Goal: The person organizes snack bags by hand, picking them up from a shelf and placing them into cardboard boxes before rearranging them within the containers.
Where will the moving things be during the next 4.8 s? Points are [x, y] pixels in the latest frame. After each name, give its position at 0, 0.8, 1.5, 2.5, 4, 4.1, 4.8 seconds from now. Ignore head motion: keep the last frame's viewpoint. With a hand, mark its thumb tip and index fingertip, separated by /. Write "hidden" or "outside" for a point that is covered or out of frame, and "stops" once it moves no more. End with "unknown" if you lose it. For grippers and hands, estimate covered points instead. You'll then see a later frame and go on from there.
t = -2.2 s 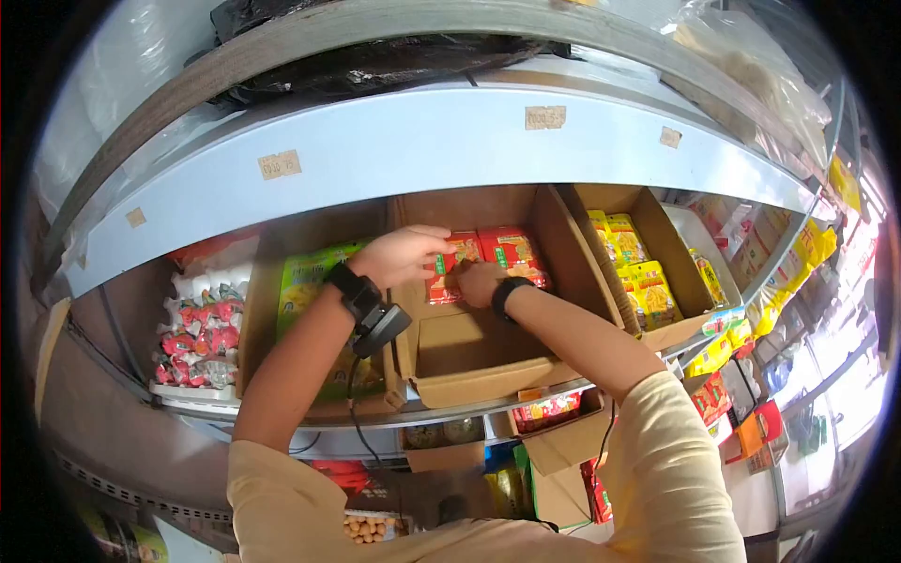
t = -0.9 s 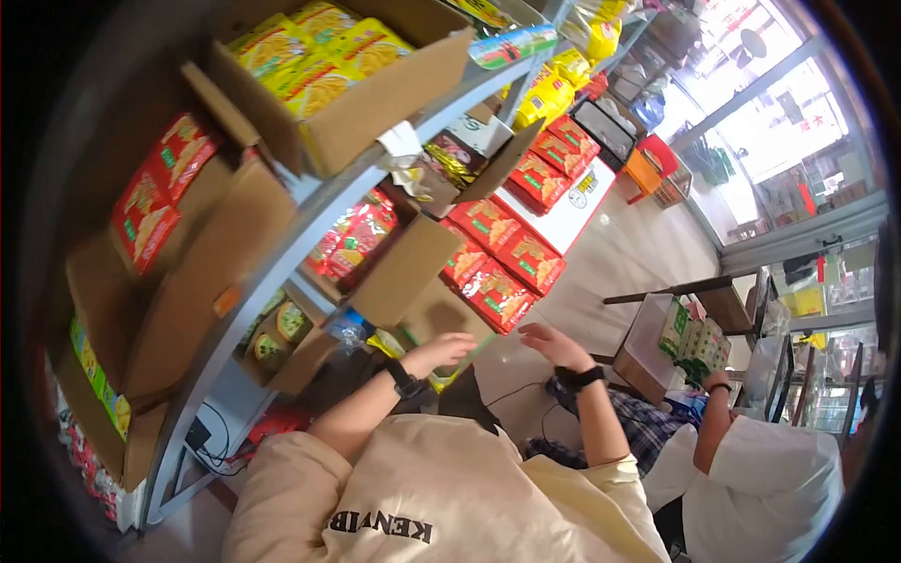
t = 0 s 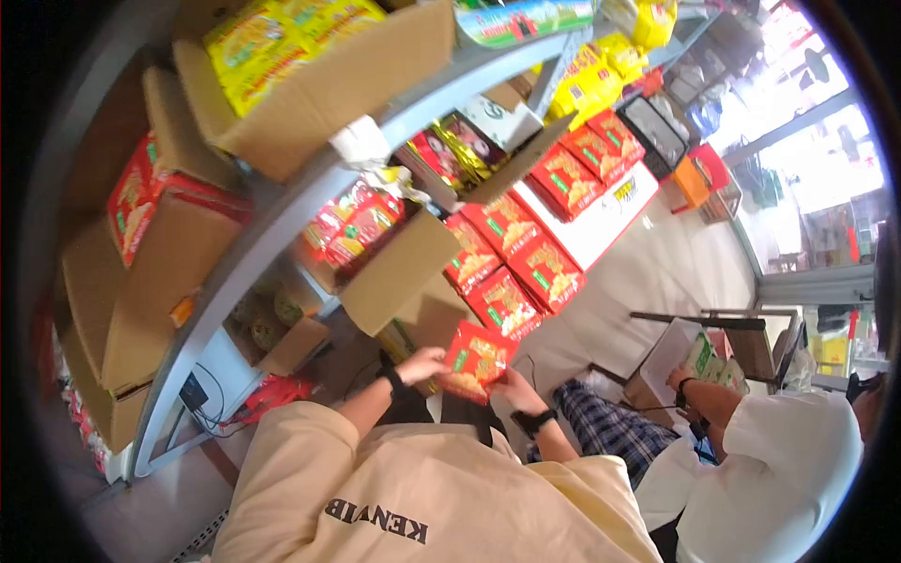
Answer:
red snack bag: [476, 362] [109, 346] [150, 224] [187, 222] [205, 202] stops
left hand: [451, 370]/[451, 367] [108, 440]/[71, 387] [93, 263]/[99, 271] [141, 260]/[149, 251] [145, 236]/[148, 187] [151, 230]/[152, 186] [159, 211]/[142, 184]
right hand: [488, 388]/[482, 369] [124, 410]/[94, 366] [163, 231]/[180, 206] [180, 244]/[184, 215] [176, 230]/[170, 151] [179, 230]/[169, 155] [161, 230]/[162, 155]

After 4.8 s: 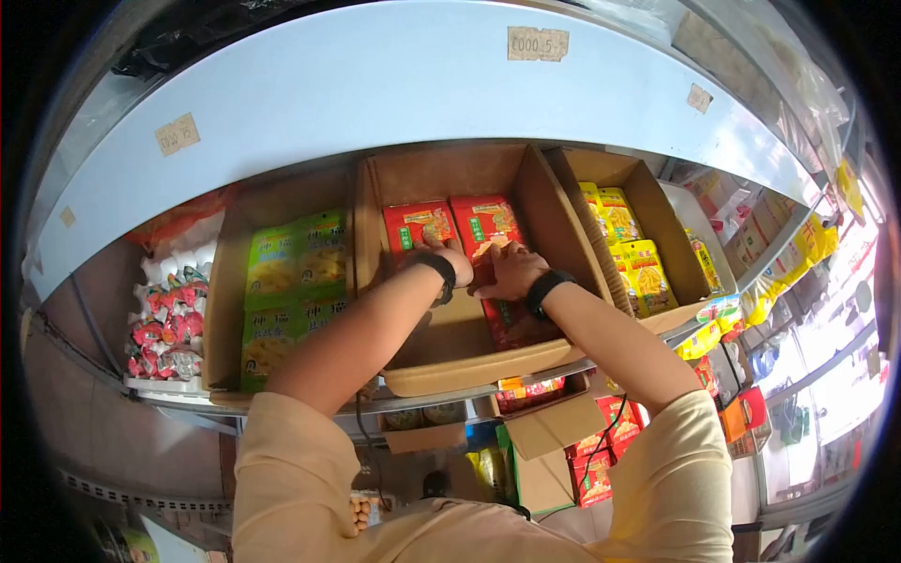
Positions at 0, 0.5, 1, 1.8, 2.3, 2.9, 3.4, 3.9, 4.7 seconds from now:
red snack bag: [518, 312] [517, 311] [519, 308] [514, 300] [513, 293] stops
red snack bag: [593, 477] [593, 477] [593, 477] [593, 477] [593, 477] [593, 477] [593, 477] [593, 477] [556, 498]
left hand: [461, 276]/[444, 235] [459, 275]/[458, 238] [439, 265]/[447, 232] [452, 262]/[457, 243] [481, 216]/[492, 191] [536, 557]/[575, 530] [583, 504]/[582, 487] [575, 483]/[568, 480] [555, 494]/[553, 492]
right hand: [476, 298]/[498, 244] [478, 286]/[483, 244] [503, 280]/[496, 282] [511, 294]/[502, 290] [648, 433]/[634, 405] [725, 514]/[703, 494] [653, 500]/[645, 496] [614, 498]/[620, 491] [569, 513]/[567, 514]

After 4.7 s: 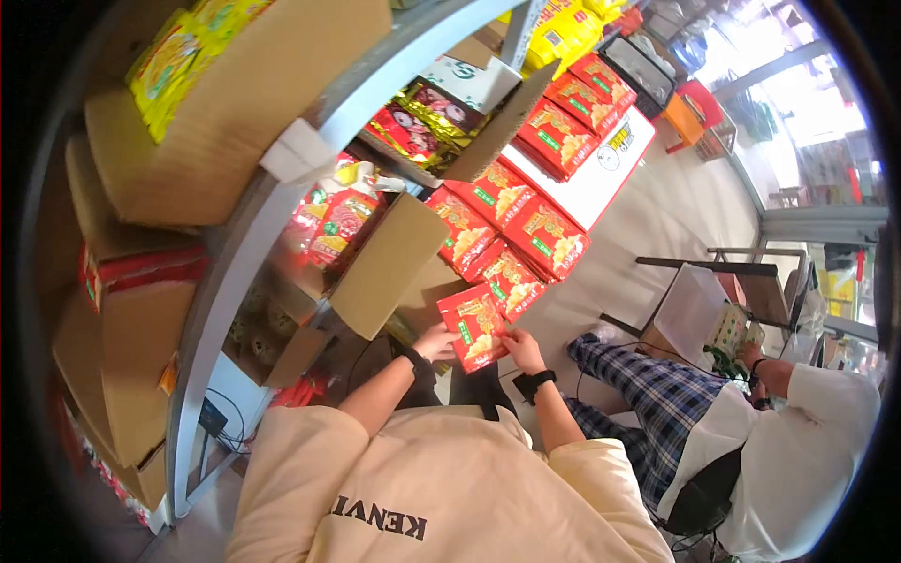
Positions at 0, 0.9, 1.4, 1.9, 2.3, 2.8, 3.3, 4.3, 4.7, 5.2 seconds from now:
red snack bag: [476, 328] [383, 379] [128, 511] [81, 424] [96, 400] [106, 368] [110, 360] [108, 371] [119, 352] [114, 359]
left hand: [461, 334]/[463, 326] [352, 406]/[360, 385] [187, 543]/[149, 542] [73, 448]/[76, 433] [91, 426]/[95, 402] [134, 477]/[112, 433] [150, 479]/[107, 434] [150, 483]/[104, 440] [150, 479]/[104, 441] [152, 476]/[104, 438]
right hand: [502, 338]/[503, 339] [414, 394]/[404, 378] [174, 530]/[160, 512] [69, 389]/[76, 380] [110, 371]/[115, 351] [125, 357]/[121, 340] [136, 357]/[124, 350] [114, 365]/[99, 319] [128, 333]/[110, 300] [124, 339]/[108, 302]

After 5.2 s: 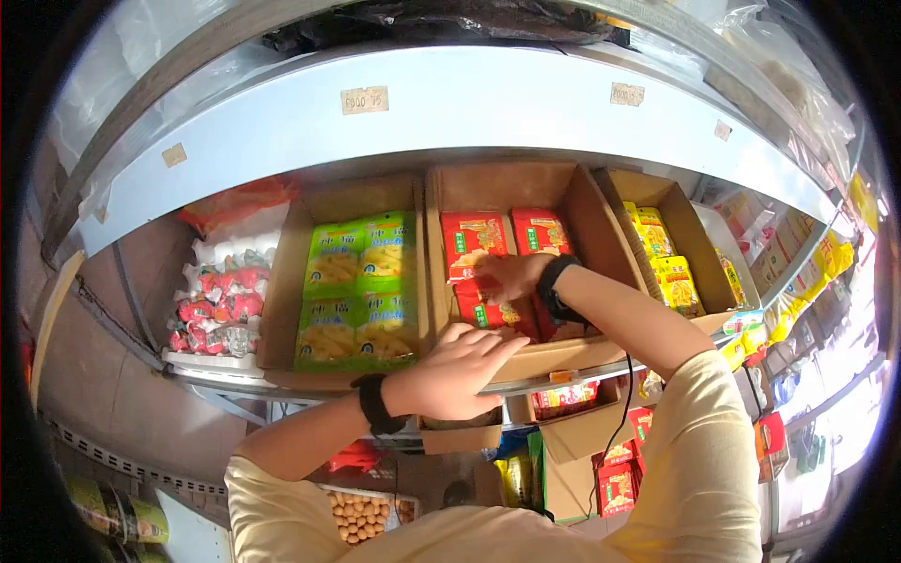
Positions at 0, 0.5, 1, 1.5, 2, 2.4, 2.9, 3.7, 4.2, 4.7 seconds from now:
right hand: [490, 308]/[479, 271] [532, 330]/[493, 309] [480, 291]/[463, 271] [476, 288]/[467, 278] [479, 285]/[465, 271] [474, 288]/[460, 268] [502, 318]/[473, 306] [557, 276]/[521, 265] [524, 269]/[502, 250] [501, 272]/[482, 252]

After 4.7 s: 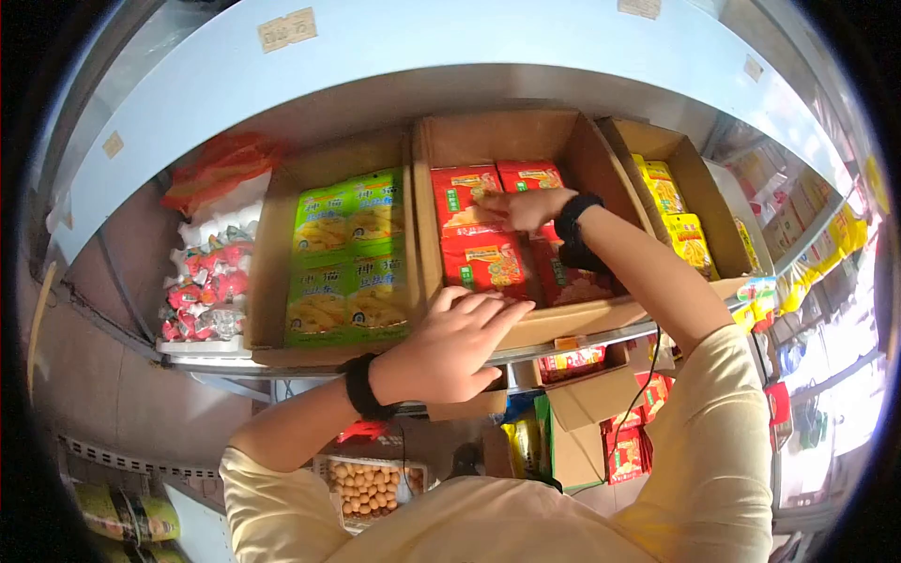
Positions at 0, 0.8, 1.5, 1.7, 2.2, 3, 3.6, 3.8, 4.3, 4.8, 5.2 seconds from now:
red snack bag: [624, 455] [624, 455] [624, 455] [624, 455] [624, 455] [621, 456] [659, 456] [660, 430] [554, 180] [472, 206] [471, 206]
left hand: [495, 371]/[528, 302] [494, 371]/[529, 303] [557, 513]/[611, 469] [595, 503]/[600, 494] [646, 469]/[644, 472] [613, 457]/[608, 457] [642, 472]/[647, 459] [631, 474]/[641, 453] [531, 210]/[531, 171] [477, 179]/[474, 180] [480, 168]/[466, 172]
right hand: [499, 229]/[478, 208] [595, 283]/[550, 267] [753, 402]/[749, 363] [749, 467]/[749, 447] [687, 485]/[686, 480] [625, 479]/[622, 484] [661, 488]/[660, 489] [673, 470]/[674, 459] [634, 217]/[627, 229] [506, 241]/[502, 228] [488, 217]/[511, 215]

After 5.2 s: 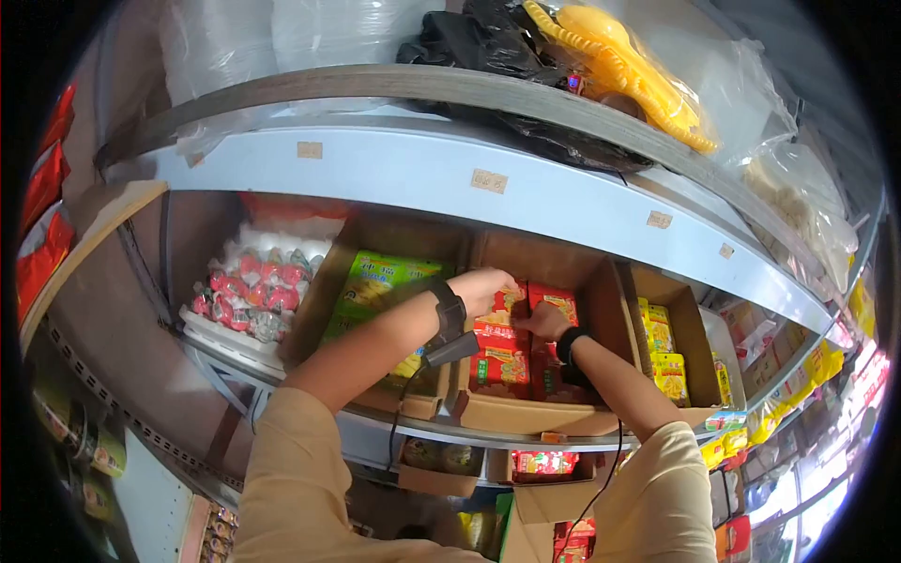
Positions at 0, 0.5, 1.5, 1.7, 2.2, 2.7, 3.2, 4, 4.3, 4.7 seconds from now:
red snack bag: [573, 546] [573, 546] [573, 546] [573, 546] [573, 546] [570, 560] outside [606, 413] [598, 307] [556, 314]
left hand: [523, 286]/[508, 284] [568, 366]/[566, 333] [576, 551]/[565, 554] [554, 553]/[545, 557] [550, 554]/[542, 558] outside outside [581, 441]/[590, 425] [585, 308]/[590, 308] [552, 322]/[553, 322]
right hand: [512, 325]/[529, 329] [607, 368]/[601, 354] outside outside outside outside outside [649, 471]/[645, 457] [650, 333]/[641, 326] [576, 331]/[577, 326]

